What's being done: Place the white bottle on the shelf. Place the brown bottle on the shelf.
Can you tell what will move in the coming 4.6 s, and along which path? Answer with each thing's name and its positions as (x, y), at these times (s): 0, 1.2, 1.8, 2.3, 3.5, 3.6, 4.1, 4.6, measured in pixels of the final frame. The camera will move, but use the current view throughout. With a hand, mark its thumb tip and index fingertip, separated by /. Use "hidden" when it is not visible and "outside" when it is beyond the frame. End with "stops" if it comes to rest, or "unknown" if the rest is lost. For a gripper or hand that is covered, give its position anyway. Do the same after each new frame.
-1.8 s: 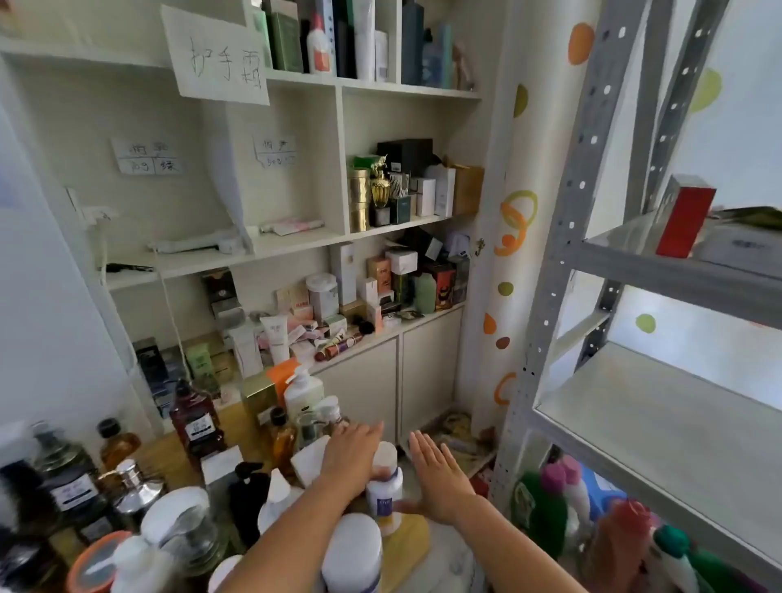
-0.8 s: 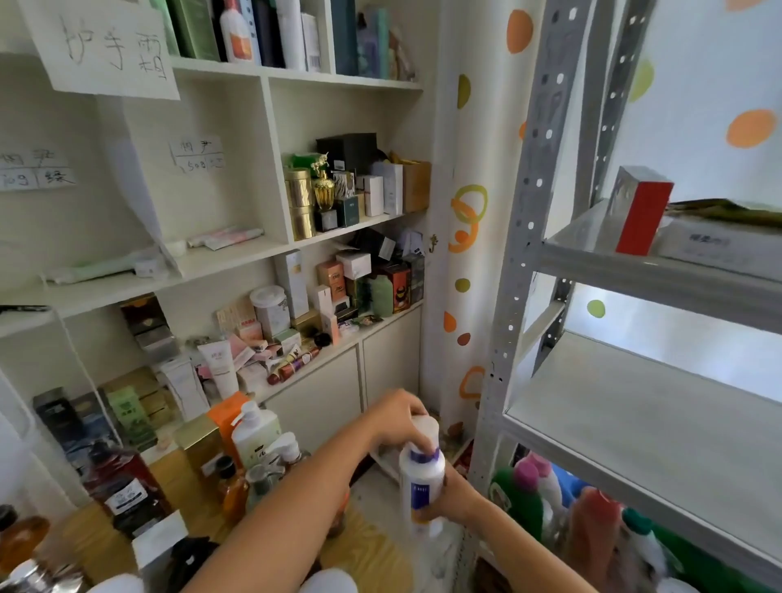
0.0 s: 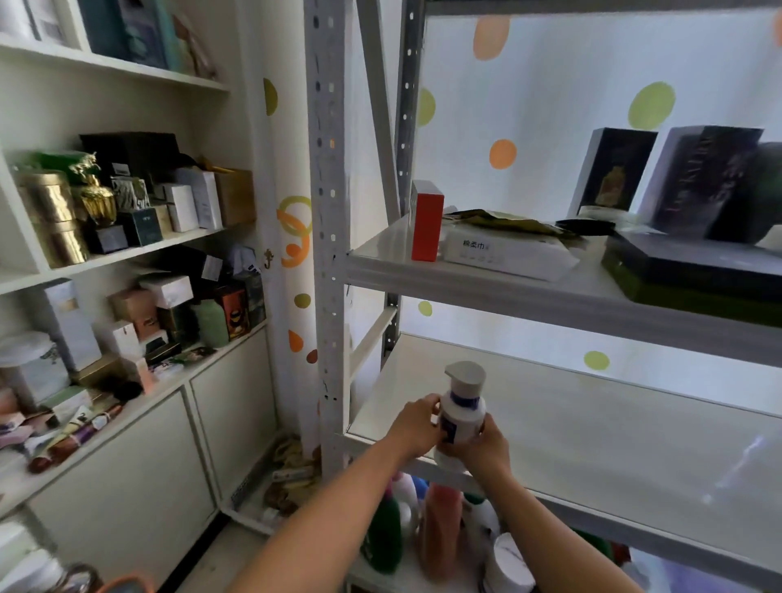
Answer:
white pump bottle with blue label: (461, 416) (436, 342) (430, 347) stops
brown bottle with square white cap: outside outside outside outside outside outside outside (179, 548)
left hand: (445, 430)/(443, 403) (420, 361)/(423, 341) (429, 402)/(420, 351) (365, 511)/(336, 441) outside outside outside (162, 497)/(105, 436)
right hand: (436, 442)/(467, 418) (420, 355)/(440, 346) (424, 399)/(446, 362) (346, 503)/(353, 430) outside outside outside outside/(198, 549)

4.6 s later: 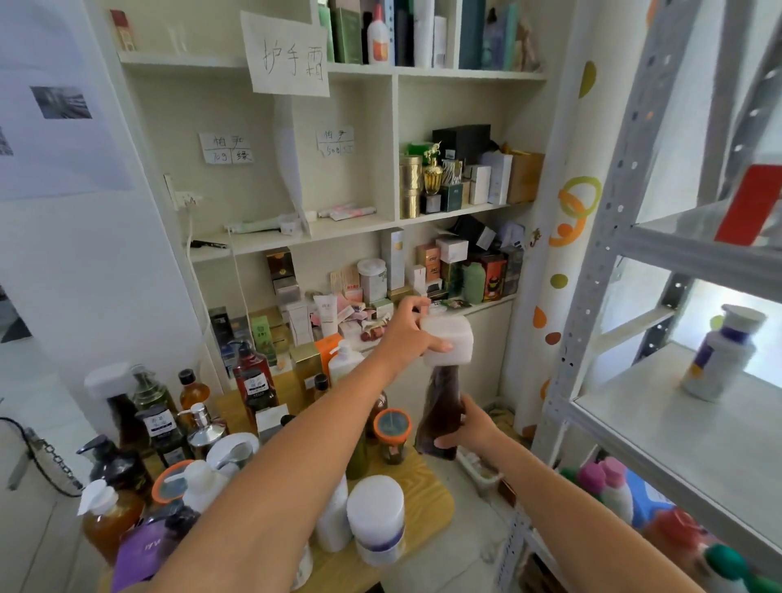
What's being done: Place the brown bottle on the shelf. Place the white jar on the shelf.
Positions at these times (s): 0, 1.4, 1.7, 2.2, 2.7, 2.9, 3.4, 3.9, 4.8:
brown bottle with square white cap: (442, 394) (708, 401) (709, 385) (707, 370) stops
left hand: (452, 347)/(430, 305) (725, 434)/(683, 410) (719, 412)/(684, 392) (715, 391)/(684, 375) (687, 419)/(658, 384) (642, 442)/(615, 402) (465, 476)/(439, 424) (395, 533)/(387, 472) (392, 521)/(339, 501)
right hand: (438, 447)/(447, 407) (683, 442)/(707, 429) (679, 422)/(705, 411) (679, 401)/(710, 389) (660, 439)/(708, 415) (620, 452)/(653, 410) (461, 503)/(468, 437) (400, 558)/(396, 477) (389, 536)/(380, 476)

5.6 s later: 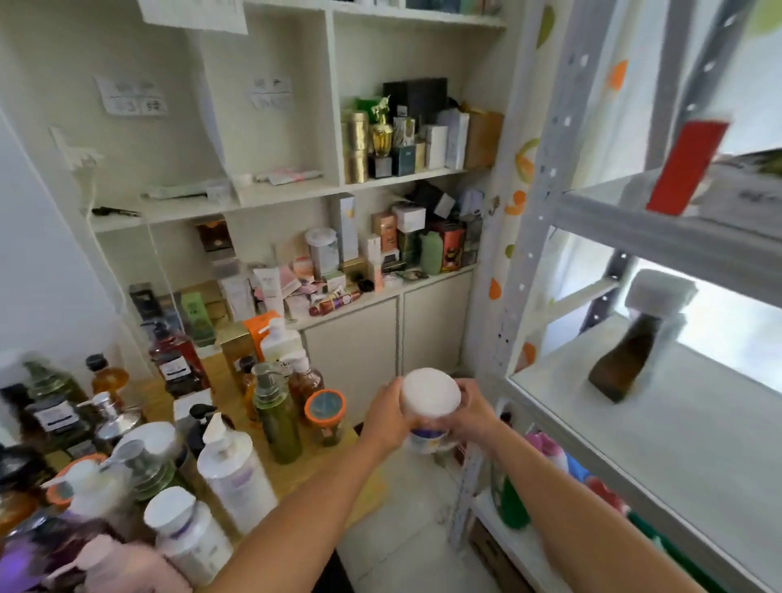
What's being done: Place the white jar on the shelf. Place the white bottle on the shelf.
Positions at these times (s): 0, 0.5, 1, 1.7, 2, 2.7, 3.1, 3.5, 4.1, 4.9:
white jar with blue band: (430, 408) (545, 396) (585, 389) (596, 388) (596, 387) (594, 381) stops
tall white pump bottle: (237, 478) (237, 478) (237, 478) (237, 478) (237, 478) (237, 478) (237, 478) (236, 494) (367, 474) (690, 429)
left hand: (433, 422)/(409, 380) (562, 379)/(547, 349) (592, 393)/(587, 355) (596, 407)/(589, 349) (599, 413)/(581, 359) (372, 458)/(356, 403) (239, 439)/(223, 389) (263, 444)/(238, 414) (385, 430)/(373, 405) (719, 419)/(708, 366)
right hand: (421, 419)/(447, 387) (559, 390)/(570, 384) (577, 389)/(624, 378) (578, 409)/(633, 385) (579, 411)/(633, 388) (397, 449)/(433, 409) (242, 510)/(266, 433) (254, 504)/(267, 438) (357, 516)/(377, 455) (640, 455)/(675, 437)

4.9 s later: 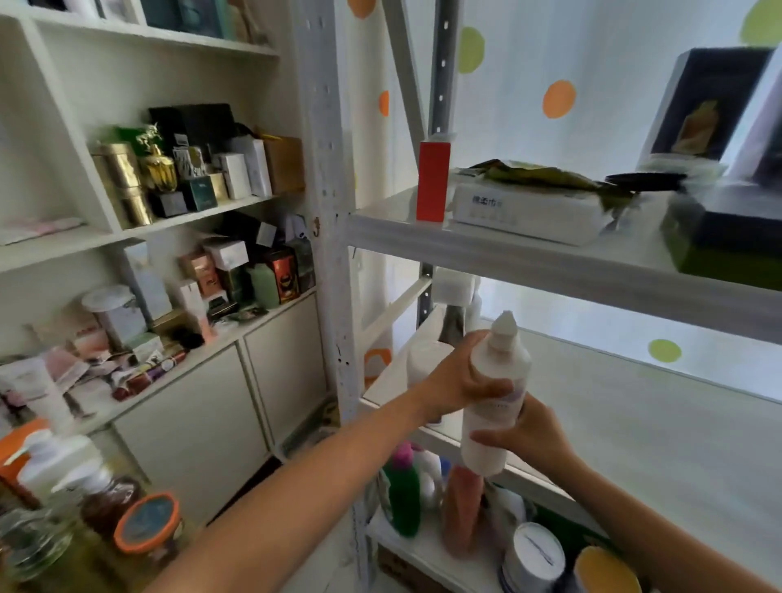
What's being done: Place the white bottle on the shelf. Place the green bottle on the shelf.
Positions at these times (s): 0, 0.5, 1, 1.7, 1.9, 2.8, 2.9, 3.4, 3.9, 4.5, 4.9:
tall white pump bottle: (495, 397) (522, 367) (521, 351) (523, 341) (524, 340) (529, 332) (529, 332) (534, 326) stops
left hand: (509, 383)/(493, 340) (541, 376)/(517, 337) (527, 352)/(511, 328) (530, 349)/(513, 325) (530, 344)/(514, 322) (536, 362)/(513, 305) (527, 377)/(509, 312) (465, 423)/(471, 356) (308, 535)/(292, 443) outside (34, 560)/outside
right hand: (470, 434)/(491, 405) (501, 394)/(519, 369) (499, 372)/(523, 356) (504, 362)/(527, 361) (507, 361)/(528, 359) (521, 357)/(539, 360) (516, 367)/(539, 366) (468, 439)/(488, 392) (325, 545)/(333, 465) outside/(95, 526) (71, 576)/(59, 517)

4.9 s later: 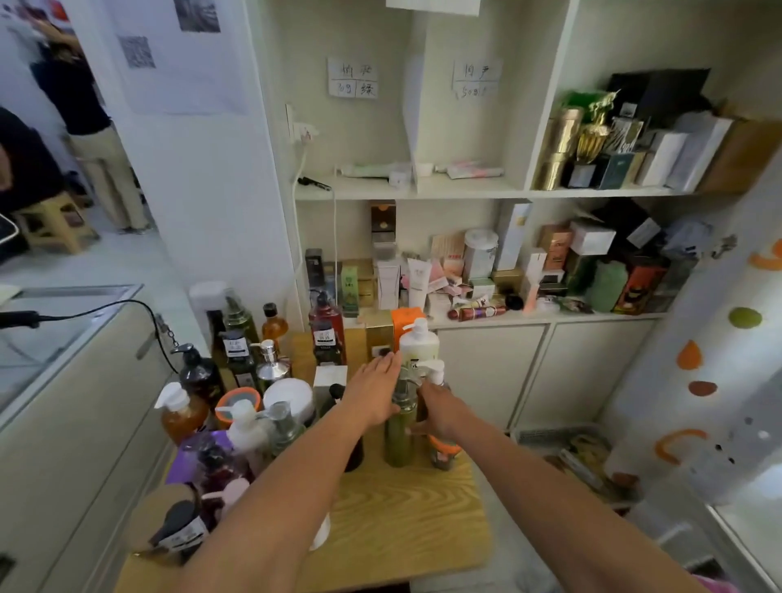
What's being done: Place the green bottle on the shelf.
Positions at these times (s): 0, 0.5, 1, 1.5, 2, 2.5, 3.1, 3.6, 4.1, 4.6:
green pump bottle: (400, 424) (401, 424) (403, 461) (573, 507) outside outside outside outside outside outside
left hand: (399, 406)/(399, 345) (412, 396)/(409, 378) (433, 409)/(418, 388) (640, 457)/(614, 422) outside outside outside outside outside outside
right hand: (406, 431)/(413, 386) (405, 440)/(407, 400) (408, 473)/(417, 414) (532, 563)/(558, 511) outside outside outside outside outside outside

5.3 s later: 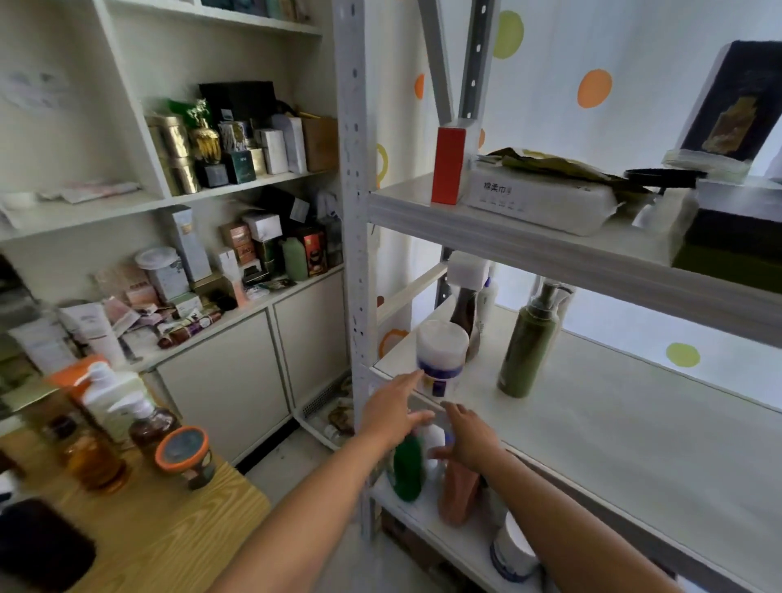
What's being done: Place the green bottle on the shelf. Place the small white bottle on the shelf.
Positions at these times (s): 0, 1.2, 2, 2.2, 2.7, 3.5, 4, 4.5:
small white bottle with blue collar: outside outside (71, 574) (132, 515) (336, 418) (519, 393) (514, 388) (505, 382)
left hand: (437, 411)/(425, 366) outside (71, 573)/(2, 528) (133, 548)/(93, 509) (337, 450)/(313, 411) (548, 405)/(526, 374) (532, 399)/(526, 360) (512, 401)/(506, 354)
right hand: (424, 451)/(438, 404) outside (3, 583)/outside (68, 525)/(68, 473) (344, 482)/(337, 432) (493, 419)/(525, 398) (496, 424)/(519, 390) (489, 423)/(515, 401)

